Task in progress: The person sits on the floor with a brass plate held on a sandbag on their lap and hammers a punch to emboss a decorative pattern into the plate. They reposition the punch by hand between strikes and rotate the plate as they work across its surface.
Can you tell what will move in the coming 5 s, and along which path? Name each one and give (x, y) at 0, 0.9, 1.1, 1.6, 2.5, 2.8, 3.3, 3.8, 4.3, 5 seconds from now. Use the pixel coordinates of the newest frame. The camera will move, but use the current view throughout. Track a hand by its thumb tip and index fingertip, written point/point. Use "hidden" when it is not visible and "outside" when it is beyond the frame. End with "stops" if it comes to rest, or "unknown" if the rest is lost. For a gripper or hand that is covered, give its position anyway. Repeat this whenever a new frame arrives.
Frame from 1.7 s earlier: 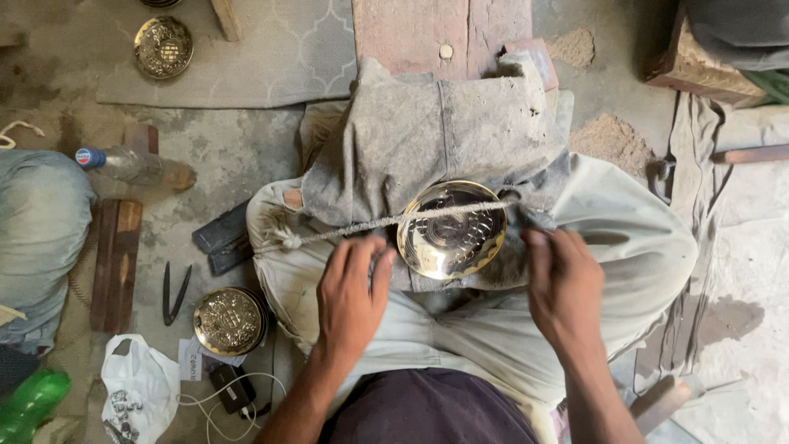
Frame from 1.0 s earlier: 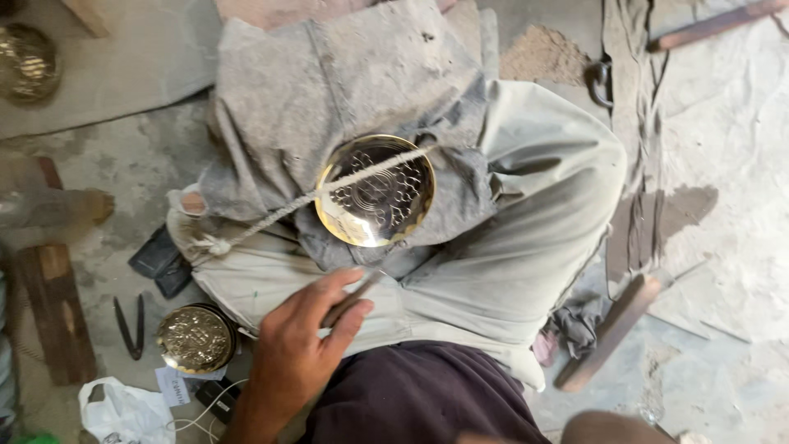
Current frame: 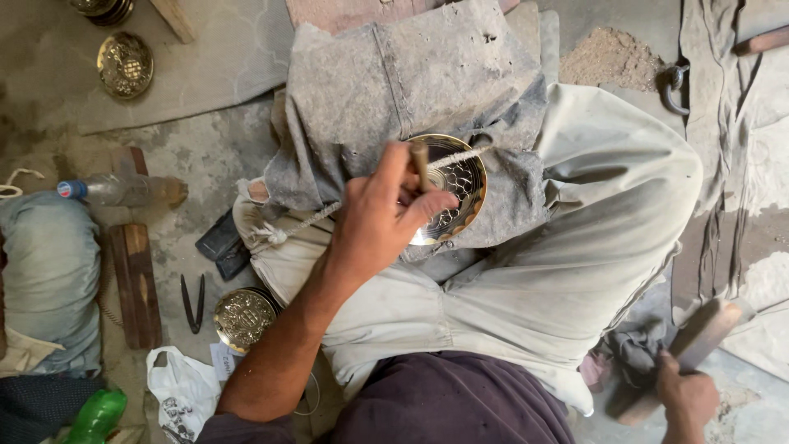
metal punch: (423, 170) (476, 173) (448, 177) (467, 192) (501, 220) (488, 196) (449, 186) (464, 191) (481, 197) (499, 223)
wooden mallet stick: (682, 361) (623, 197) (589, 147) (547, 177) (588, 288) (590, 238) (538, 172) (531, 182) (634, 213) (583, 275)
left hand: (453, 197)/(426, 161) (458, 198)/(471, 169) (451, 197)/(445, 165) (448, 195)/(431, 175) (478, 214)/(496, 212) (467, 207)/(478, 194) (448, 202)/(447, 172) (445, 199)/(427, 184) (469, 214)/(481, 189) (474, 221)/(495, 217)
right hand: (655, 319)/(692, 360) (601, 234)/(615, 186) (602, 191)/(604, 142) (595, 186)/(583, 138) (564, 319)/(603, 279) (587, 272)/(615, 228) (595, 189)/(593, 150) (593, 201)/(583, 158) (585, 278)/(628, 248) (563, 316)/(598, 281)

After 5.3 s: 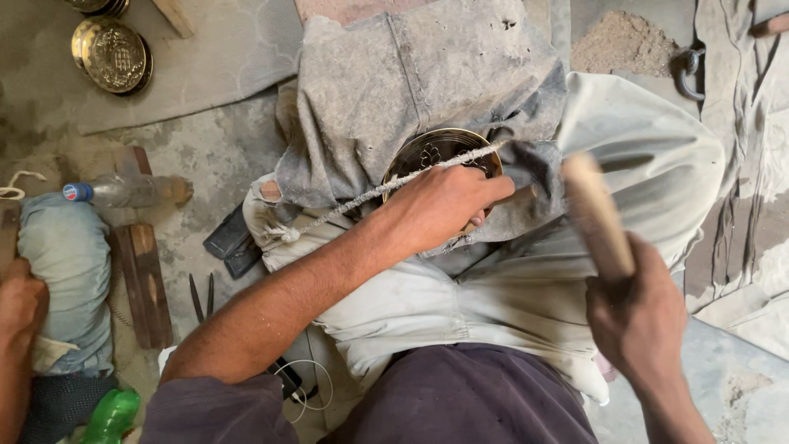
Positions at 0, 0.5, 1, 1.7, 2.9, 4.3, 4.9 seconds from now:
metal punch: (508, 200) (475, 169) (433, 188) (386, 220) (320, 245) (328, 200) (390, 216)
wooden mallet stick: (609, 241) (607, 142) (551, 107) (546, 151) (548, 185) (554, 123) (616, 161)
knotted white rope: (392, 185) (392, 185) (392, 185) (392, 185) (370, 215) (377, 189) (366, 196)
left hand: (483, 207)/(492, 196) (470, 198)/(464, 178) (459, 200)/(431, 194) (403, 217)/(391, 222) (328, 245)/(326, 242) (344, 207)/(324, 196) (413, 228)/(392, 216)
right hand: (592, 279)/(627, 239) (620, 190)/(631, 144) (603, 125)/(589, 80) (564, 179)/(580, 134) (510, 223)/(537, 200) (514, 203)/(502, 168) (568, 215)/(600, 173)

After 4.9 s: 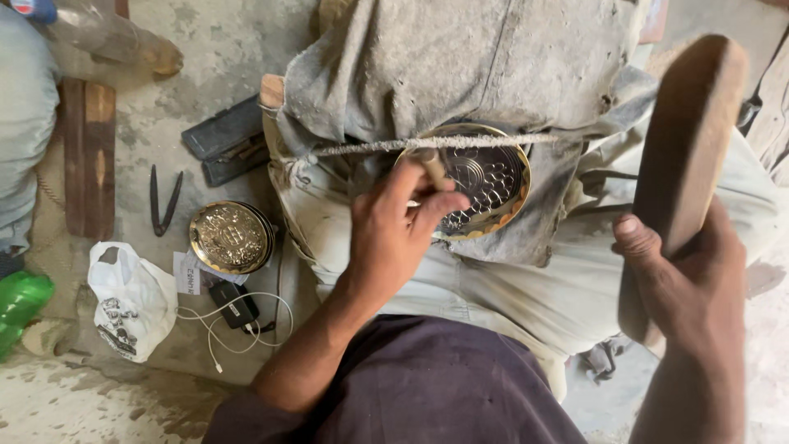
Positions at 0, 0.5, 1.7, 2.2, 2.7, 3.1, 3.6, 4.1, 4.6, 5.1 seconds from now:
metal punch: (436, 174) (456, 170) (516, 226) (528, 212) (511, 204) (525, 215) (514, 201) (450, 175) (479, 180) (496, 207)
wooden mallet stick: (678, 191) (653, 127) (605, 309) (627, 322) (619, 270) (628, 296) (636, 261) (648, 188) (633, 206) (619, 289)
left hand: (459, 195)/(438, 175) (476, 187)/(455, 168) (485, 222)/(528, 220) (496, 206)/(534, 205) (483, 213)/(514, 196) (492, 221)/(535, 202) (489, 214)/(517, 192) (472, 194)/(449, 182) (482, 204)/(484, 172) (480, 215)/(497, 192)
right hand: (610, 229)/(651, 197) (681, 172)/(720, 109) (567, 317)/(626, 299) (570, 331)/(634, 316) (590, 307)/(636, 272) (591, 324)/(650, 300) (615, 294)/(650, 252) (656, 219)/(690, 142) (665, 239)/(654, 181) (626, 305)/(643, 258)

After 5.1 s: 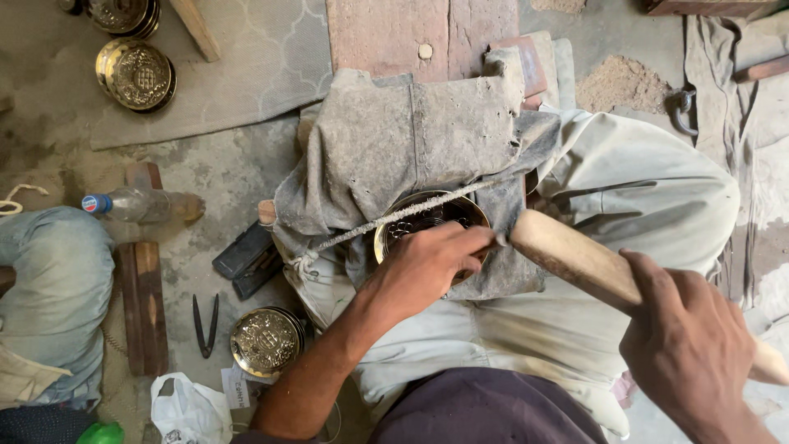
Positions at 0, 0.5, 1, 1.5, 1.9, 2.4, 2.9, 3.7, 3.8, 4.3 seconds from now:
metal punch: (486, 245) (434, 232) (484, 242) (499, 256) (498, 242) (358, 252) (381, 266) (419, 229) (431, 225) (433, 222)
wooden mallet stick: (629, 287) (549, 155) (622, 251) (624, 296) (613, 264) (533, 220) (488, 184) (600, 176) (597, 185) (541, 156)
left hand: (474, 257)/(481, 232) (460, 244)/(439, 239) (484, 261)/(482, 234) (481, 267)/(504, 247) (490, 261)/(495, 237) (378, 260)/(369, 254) (398, 272)/(384, 269) (435, 239)/(413, 213) (446, 236)/(424, 206) (450, 237)/(429, 211)
right hand: (644, 301)/(636, 252) (592, 201)/(571, 148) (660, 276)/(646, 218) (630, 310)/(655, 266) (630, 284)/(629, 243) (520, 272)/(534, 236) (491, 220)/(505, 176) (583, 235)/(611, 180) (598, 228)/(618, 172) (586, 186)/(565, 139)

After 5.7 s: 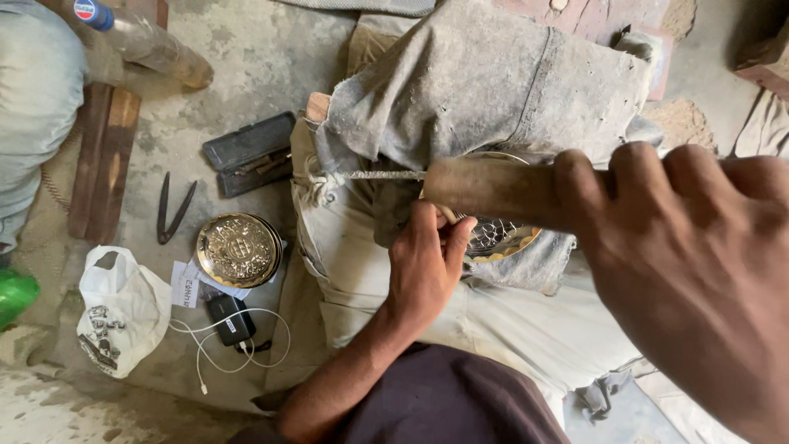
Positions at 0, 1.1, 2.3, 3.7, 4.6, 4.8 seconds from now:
metal punch: (446, 216) (511, 213) (509, 219) (459, 203) (520, 243) (502, 216)
wooden mallet stick: (567, 197) (625, 270) (580, 328) (556, 174) (593, 293) (607, 252)
left hand: (465, 223)/(447, 220) (487, 231)/(509, 204) (487, 236)/(507, 217) (472, 216)/(450, 205) (491, 241)/(507, 231) (487, 230)/(496, 211)
right hand: (605, 215)/(577, 159) (596, 306)/(634, 271) (556, 360)/(598, 325) (617, 194)/(606, 139) (593, 322)/(622, 284) (615, 289)/(639, 246)

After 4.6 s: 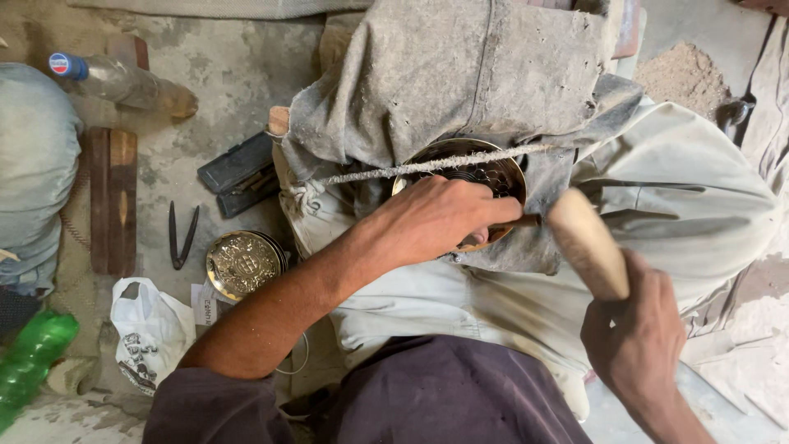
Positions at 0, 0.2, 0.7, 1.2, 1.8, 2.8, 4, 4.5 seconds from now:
metal punch: (514, 223) (490, 198) (428, 199) (435, 186) (486, 197) (471, 192) (435, 198) (489, 190)
wooden mallet stick: (603, 264) (611, 220) (555, 170) (553, 121) (623, 197) (638, 209) (552, 167) (649, 188)
left hand: (484, 224)/(499, 213) (478, 214)/(483, 193) (449, 206)/(426, 205) (458, 202)/(435, 194) (477, 219)/(484, 191) (476, 218)/(466, 186) (458, 203)/(438, 193) (482, 212)/(490, 181)
right hand: (606, 294)/(631, 250) (624, 257)/(644, 208) (580, 172)/(561, 122) (600, 171)/(599, 75) (647, 241)/(643, 191) (632, 253)/(668, 202) (601, 180)/(582, 104) (653, 237)/(656, 180)

